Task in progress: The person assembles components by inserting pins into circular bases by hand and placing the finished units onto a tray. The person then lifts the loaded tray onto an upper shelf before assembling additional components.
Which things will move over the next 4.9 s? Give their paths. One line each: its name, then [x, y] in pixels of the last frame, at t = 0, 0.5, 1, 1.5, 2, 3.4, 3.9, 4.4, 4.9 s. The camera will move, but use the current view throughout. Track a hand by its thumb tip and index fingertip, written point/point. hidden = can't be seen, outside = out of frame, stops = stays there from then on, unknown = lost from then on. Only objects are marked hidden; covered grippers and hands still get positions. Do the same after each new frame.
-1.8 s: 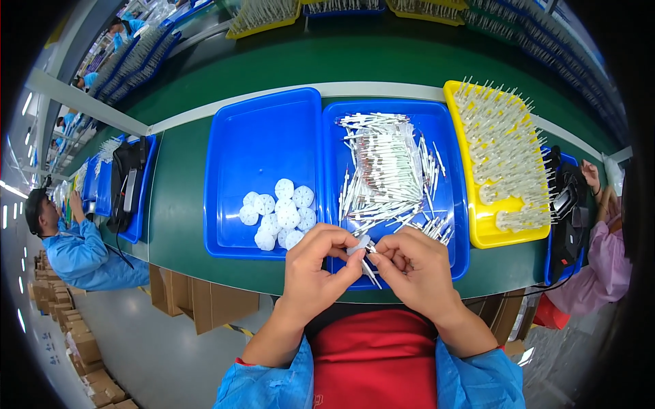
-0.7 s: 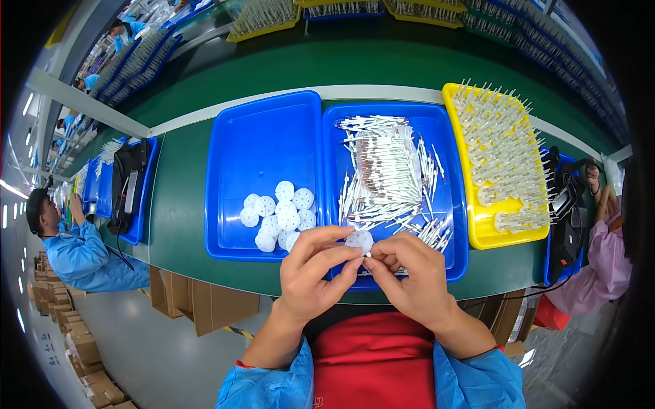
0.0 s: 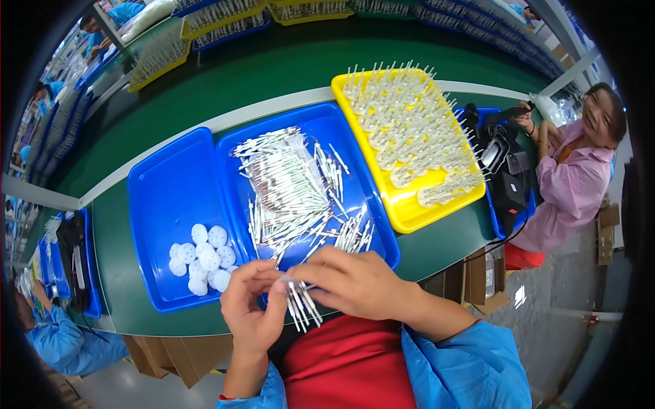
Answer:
white perforated disc base: [288, 280] [413, 202] [405, 205] stops
white perforated disc base: hidden hidden [216, 254] [244, 259] [263, 263] [276, 265] [279, 270] [273, 265] [271, 268]
thin white pin: hidden hidden hidden [281, 263] [280, 266] [291, 268] [288, 276] stops
left hand: [280, 279]/[272, 264] [223, 269]/[200, 247] [223, 261]/[214, 251] [243, 266]/[233, 250] [257, 270]/[255, 254] [276, 278]/[269, 263] [277, 277]/[271, 270] [278, 278]/[267, 266] [277, 279]/[267, 262]
right hand: [313, 291]/[298, 268] [423, 217]/[431, 184] [302, 266]/[291, 254] [293, 269]/[294, 261] [285, 276]/[282, 262] [293, 278]/[296, 271] [290, 285]/[295, 280] [288, 279]/[288, 271] [289, 282]/[284, 270]

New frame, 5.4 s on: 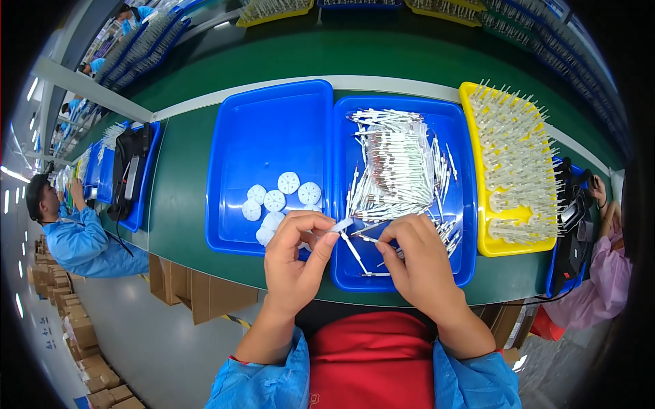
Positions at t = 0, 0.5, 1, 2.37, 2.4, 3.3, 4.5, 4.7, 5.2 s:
white perforated disc base: [342, 226] [357, 231] [357, 235] [360, 243] [360, 243] [340, 230] [356, 241] [357, 243] [358, 248]
thin white pin: [354, 252] [366, 259] [366, 261] hidden hidden [345, 262] hidden hidden hidden
thin white pin: [370, 239] [376, 245] [377, 245] [367, 256] [367, 256] [353, 255] hidden hidden hidden
left hand: [333, 237]/[329, 226] [344, 241]/[346, 222] [346, 249]/[351, 234] [357, 258]/[361, 236] [357, 258]/[362, 236] [332, 239]/[327, 226] [353, 252]/[349, 236] [354, 253]/[350, 240] [356, 255]/[351, 244]
right hand: [382, 251]/[384, 241] [381, 254]/[378, 241] [386, 256]/[383, 245] [370, 266]/[373, 253] [369, 267]/[372, 254] [382, 246]/[382, 238] [369, 262]/[375, 255] stops

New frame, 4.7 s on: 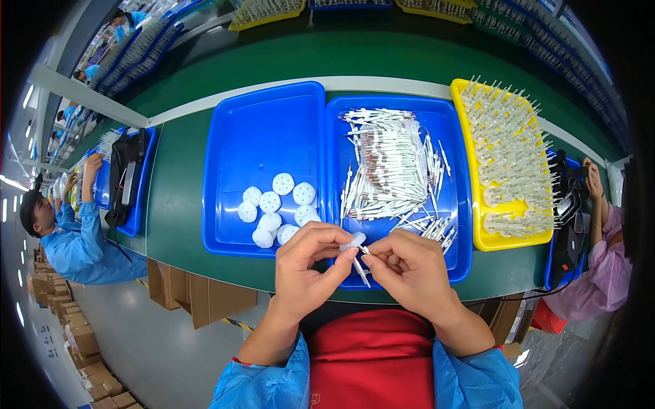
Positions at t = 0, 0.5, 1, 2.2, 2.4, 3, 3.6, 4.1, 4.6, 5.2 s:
white perforated disc base: [353, 241] [354, 246] [354, 242] [356, 244] [356, 245] [354, 248] [337, 232] [345, 236] [348, 235] [352, 243]
thin white pin: [365, 251] [364, 252] [364, 255] [364, 258] [364, 259] [362, 261] [344, 259] hidden hidden hidden
thin white pin: hidden hidden hidden hidden hidden hidden [375, 236] [372, 244] [369, 249] [367, 250]
left hand: [350, 251]/[346, 239] [352, 253]/[347, 243] [352, 257]/[352, 236] [353, 261]/[349, 247] [352, 260]/[349, 243] [351, 262]/[348, 244] [325, 238]/[322, 219] [333, 244]/[333, 224] [337, 246]/[337, 227] [350, 254]/[348, 236]
right hand: [367, 261]/[372, 257] [364, 259]/[369, 256] [365, 264]/[367, 254] [364, 268]/[368, 257] [364, 269]/[368, 258] [362, 272]/[366, 260] [381, 244]/[383, 233] [375, 253]/[377, 242] [381, 257]/[377, 249] [368, 261]/[372, 253]

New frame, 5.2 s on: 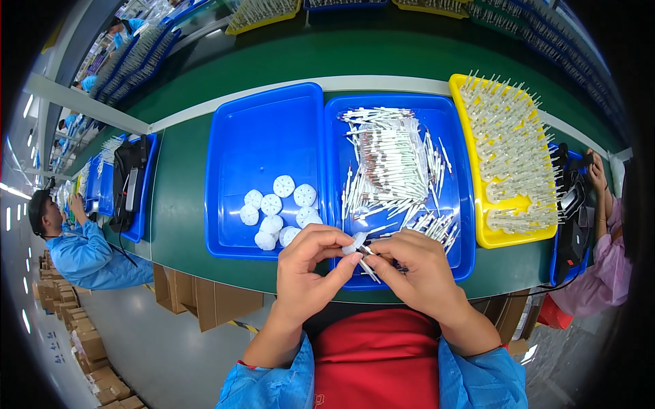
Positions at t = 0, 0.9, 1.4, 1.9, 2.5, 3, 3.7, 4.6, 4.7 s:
white perforated disc base: [354, 243] [354, 240] [354, 242] [355, 242] [355, 248] [340, 233] [348, 238] [358, 241] [358, 241]
thin white pin: [368, 251] [364, 253] [364, 255] [362, 257] [362, 262] [358, 257] hidden hidden hidden
left hand: [352, 255]/[349, 236] [353, 255]/[348, 236] [353, 257]/[351, 236] [352, 257]/[346, 236] [352, 263]/[349, 245] [329, 243]/[325, 228] [337, 247]/[337, 228] [354, 254]/[350, 238] [354, 255]/[350, 239]
right hand: [370, 261]/[374, 253] [370, 262]/[367, 246] [368, 265]/[365, 248] [367, 267]/[364, 249] [365, 270]/[365, 255] [384, 245]/[386, 237] [377, 250]/[378, 241] [374, 255]/[382, 248] [374, 256]/[382, 248]

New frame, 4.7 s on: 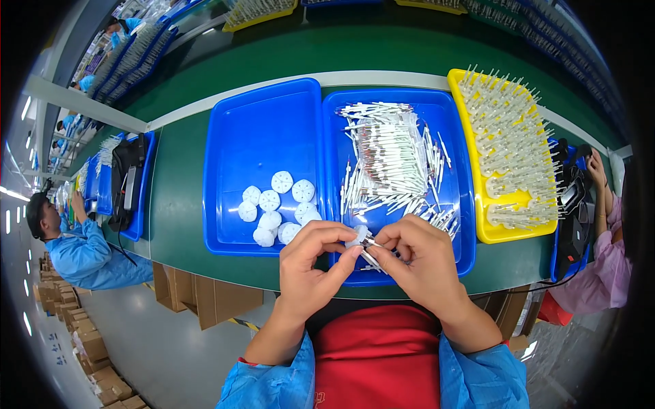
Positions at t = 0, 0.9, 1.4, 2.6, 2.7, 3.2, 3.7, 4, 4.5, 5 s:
yellow tray of assembled units: [508, 155] [508, 155] [508, 155] [508, 155] [508, 155] [508, 155] [514, 156] [519, 151] [480, 35] [244, 26]
white perforated disc base: [495, 215] [495, 215] [495, 215] [495, 215] [495, 215] [495, 215] [510, 209] [516, 205] [483, 75] [220, 58]
white perforated disc base: [357, 236] [359, 242] [356, 246] [384, 271] [353, 257] [280, 215] [278, 216] [277, 219] [281, 217] [252, 229]
left hand: [354, 250]/[350, 234] [356, 255]/[349, 247] [356, 262]/[358, 244] [365, 270]/[356, 248] [332, 253]/[321, 237] [269, 214]/[261, 204] [273, 216]/[265, 209] [281, 221]/[272, 214] [290, 222]/[282, 217] [268, 240]/[257, 237]
right hand: [374, 251]/[382, 243] [368, 261]/[373, 251] [367, 265]/[369, 252] [415, 284]/[415, 263] [461, 262]/[468, 250] [530, 251]/[522, 241] [545, 224]/[534, 222] [546, 221]/[538, 216] [537, 101]/[524, 96] [255, 32]/[255, 38]

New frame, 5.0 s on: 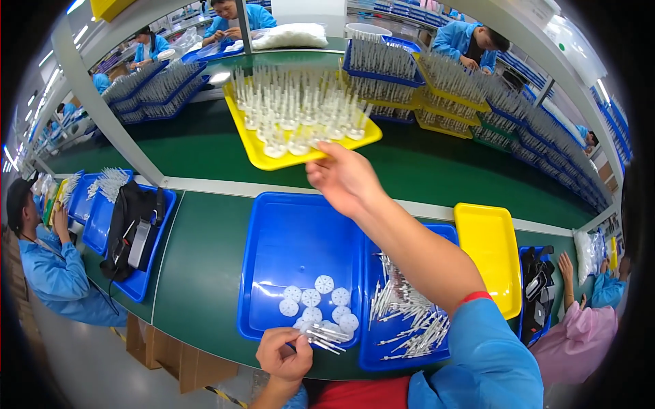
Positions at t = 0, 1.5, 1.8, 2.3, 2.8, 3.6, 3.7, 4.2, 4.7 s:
white perforated disc base: [307, 330] [289, 328] [348, 340] [501, 232] [511, 250] stops
white perforated disc base: hidden hidden hidden hidden [298, 312] [377, 321] [377, 322] [389, 328] [389, 330]
left hand: [305, 335]/[297, 333] [290, 332]/[278, 328] [337, 334]/[327, 323] [313, 322]/[278, 292] [300, 316]/[295, 300] [371, 327]/[368, 312] [372, 329]/[368, 315] [385, 335]/[382, 323] [383, 341]/[386, 325]
right hand: [322, 142]/[318, 147] [303, 180]/[295, 168] [366, 352]/[345, 326] [483, 231]/[493, 218] [495, 263]/[498, 257] [405, 337]/[406, 329] [407, 341]/[411, 333] [404, 340]/[408, 334] [403, 343]/[407, 339]

